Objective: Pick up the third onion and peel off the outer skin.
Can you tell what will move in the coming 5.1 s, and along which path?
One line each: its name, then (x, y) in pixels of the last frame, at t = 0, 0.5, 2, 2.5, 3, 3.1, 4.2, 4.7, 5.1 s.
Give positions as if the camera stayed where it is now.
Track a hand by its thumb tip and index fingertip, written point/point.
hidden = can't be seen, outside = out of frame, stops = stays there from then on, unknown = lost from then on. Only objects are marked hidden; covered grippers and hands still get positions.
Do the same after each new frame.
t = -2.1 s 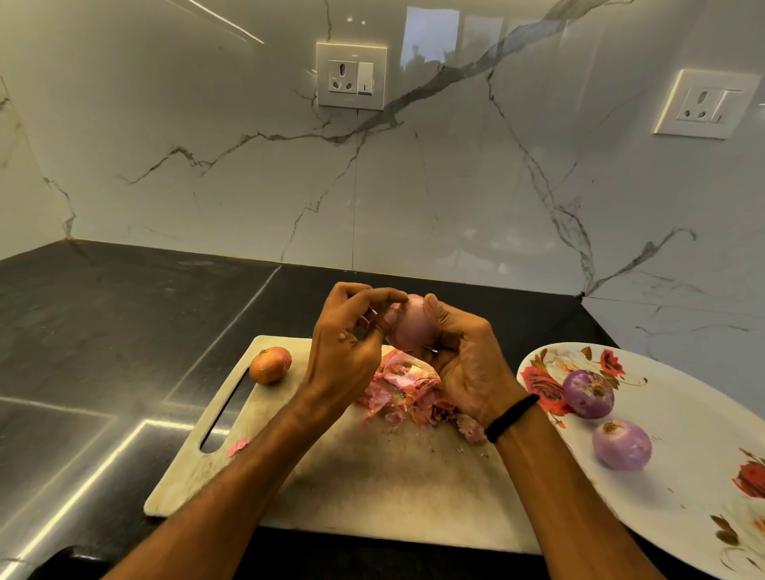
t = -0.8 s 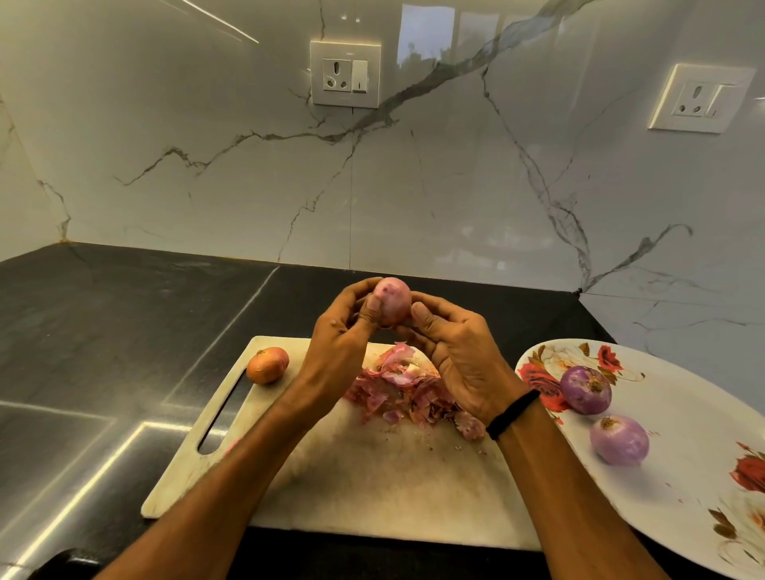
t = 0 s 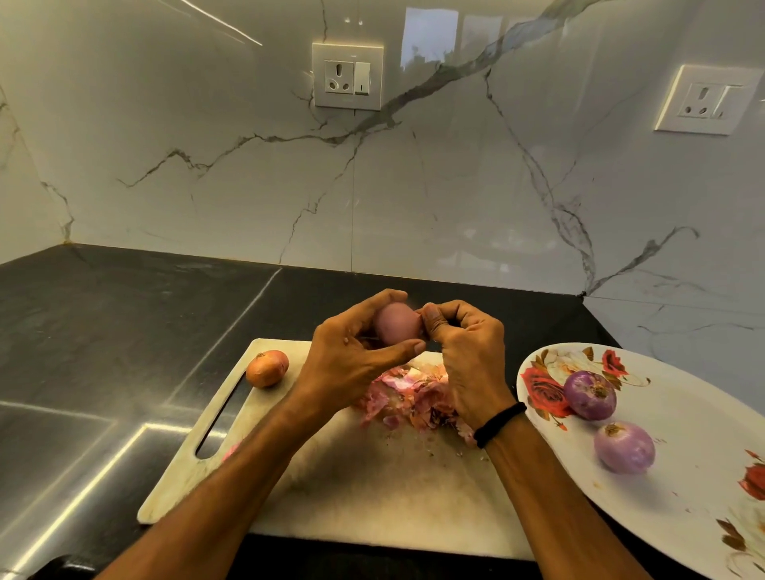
pinkish red onion: (397, 325) (388, 317) (379, 328) (373, 323) (382, 317) (374, 317) (359, 309) (380, 323) (376, 317)
left hand: (418, 348)/(403, 294) (401, 324)/(394, 286) (377, 290)/(375, 300) (368, 289)/(375, 289) (396, 310)/(383, 285) (387, 306)/(376, 289) (343, 272)/(356, 285) (373, 292)/(379, 297) (358, 283)/(372, 292)
right hand: (429, 305)/(423, 316) (445, 305)/(440, 293) (405, 315)/(401, 326) (391, 314)/(392, 324) (409, 315)/(396, 334) (401, 316)/(394, 337) (392, 316)/(398, 309) (409, 310)/(409, 315) (442, 294)/(428, 303)

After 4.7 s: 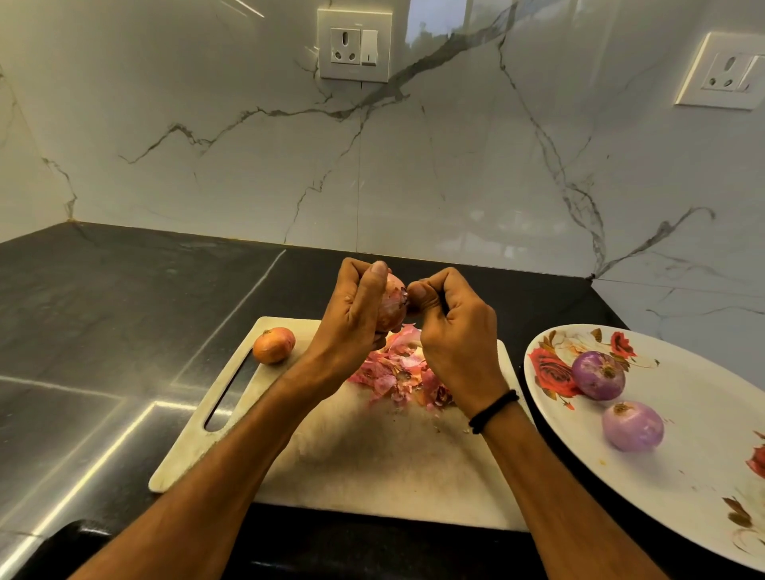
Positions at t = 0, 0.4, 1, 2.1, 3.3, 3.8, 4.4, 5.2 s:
pinkish red onion: (387, 300) (383, 293) (379, 290) (380, 288) (385, 280) (378, 292) (377, 294) (383, 293)
left hand: (381, 268)/(386, 274) (365, 258)/(379, 269) (366, 259)/(374, 262) (370, 263)/(371, 259) (361, 257)/(388, 268) (359, 254)/(383, 275) (361, 256)/(381, 277) (366, 258)/(377, 268)
right hand: (417, 287)/(417, 292) (451, 271)/(437, 280) (396, 291)/(400, 259) (395, 283)/(409, 274) (390, 293)/(405, 256) (372, 317)/(394, 278) (377, 315)/(392, 291) (414, 282)/(414, 283)

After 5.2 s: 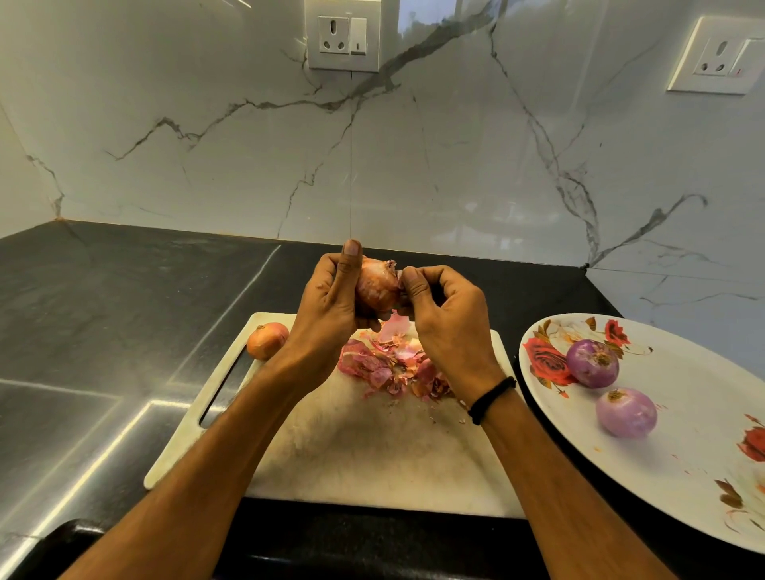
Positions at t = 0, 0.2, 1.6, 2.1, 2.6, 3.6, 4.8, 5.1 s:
pinkish red onion: (377, 286) (377, 286) (372, 271) (371, 276) (376, 285) (377, 292) (375, 290) (363, 276)
left hand: (358, 250)/(370, 261) (353, 249)/(366, 259) (348, 266)/(363, 254) (349, 245)/(375, 263) (355, 253)/(379, 265) (351, 252)/(381, 264) (352, 256)/(380, 273) (330, 254)/(358, 266)
right hand: (408, 274)/(407, 275) (411, 274)/(410, 275) (435, 276)/(429, 280) (371, 316)/(400, 259) (373, 310)/(395, 267) (365, 317)/(390, 278) (398, 286)/(397, 277) (398, 287)/(397, 280)

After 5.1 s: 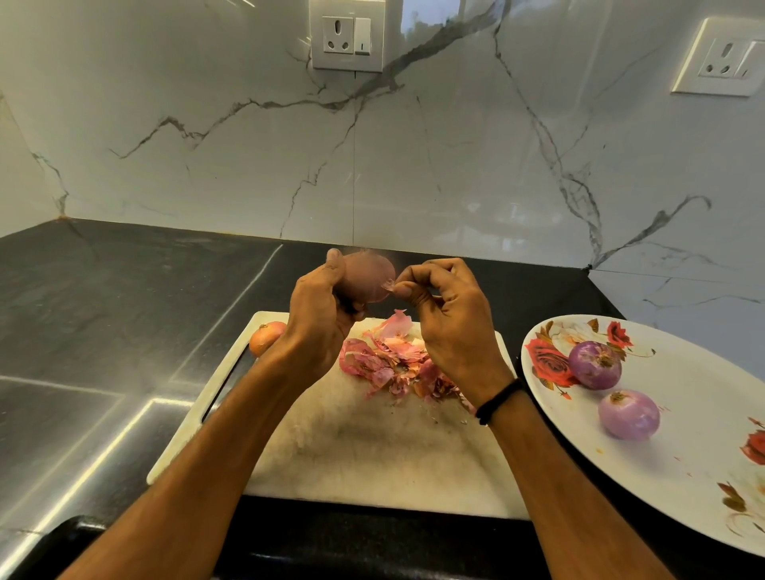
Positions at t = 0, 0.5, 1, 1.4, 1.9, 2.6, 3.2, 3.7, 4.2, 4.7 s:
pinkish red onion: (366, 276) (358, 271) (378, 283) (376, 283) (379, 284) (379, 284) (378, 281) (380, 281) (369, 276) (364, 279)
left hand: (333, 254)/(361, 266) (322, 251)/(352, 260) (349, 253)/(377, 264) (349, 252)/(375, 266) (350, 253)/(377, 267) (352, 255)/(378, 271) (351, 254)/(376, 272) (354, 256)/(375, 273) (332, 254)/(362, 263) (330, 255)/(360, 262)
right hand: (401, 287)/(400, 280) (414, 286)/(417, 281) (377, 311)/(394, 262) (378, 308)/(398, 267) (379, 308)/(399, 267) (387, 305)/(401, 276) (388, 302)/(401, 269) (394, 305)/(400, 285) (391, 297)/(401, 278) (405, 298)/(418, 266)

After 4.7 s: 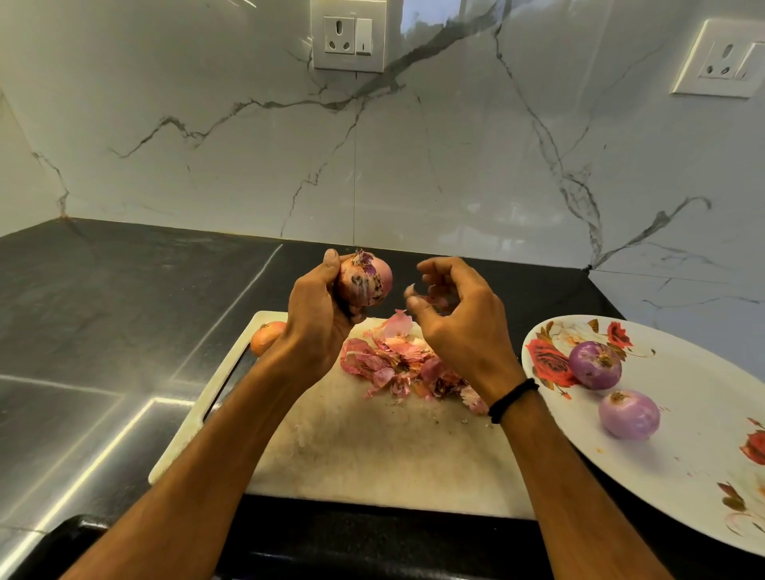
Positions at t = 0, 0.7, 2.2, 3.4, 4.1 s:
pinkish red onion: (365, 279) (376, 299) (372, 295) stops
left hand: (331, 255)/(361, 262) (345, 248)/(381, 293) (346, 245)/(365, 301) (342, 241)/(386, 284) (359, 242)/(379, 288)
right hand: (407, 298)/(419, 266) (363, 325)/(385, 280) (366, 319)/(394, 301) (402, 284)/(398, 279) (396, 292)/(396, 281)

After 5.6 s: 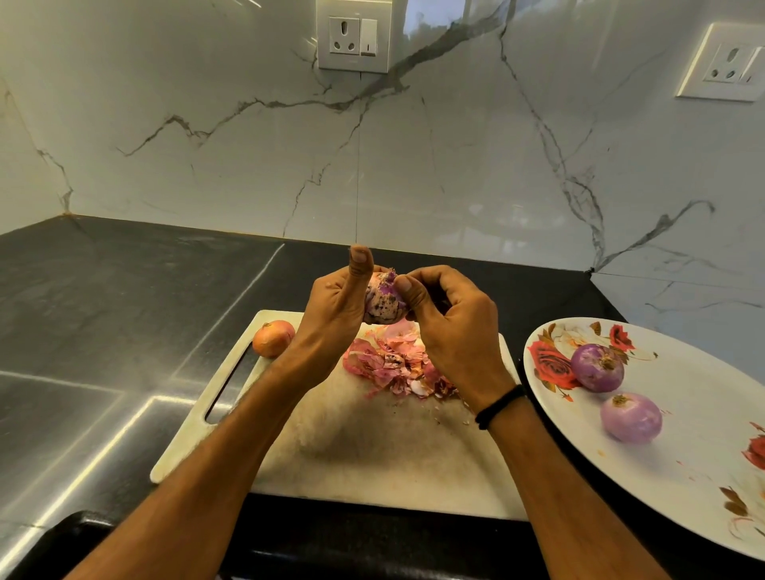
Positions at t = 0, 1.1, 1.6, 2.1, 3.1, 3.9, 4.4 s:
right hand: (404, 283)/(406, 277) (400, 285)/(406, 281) (415, 279)/(413, 275) (416, 282)/(415, 281) (379, 308)/(394, 275) (369, 317)/(392, 290) (368, 318)/(391, 285)

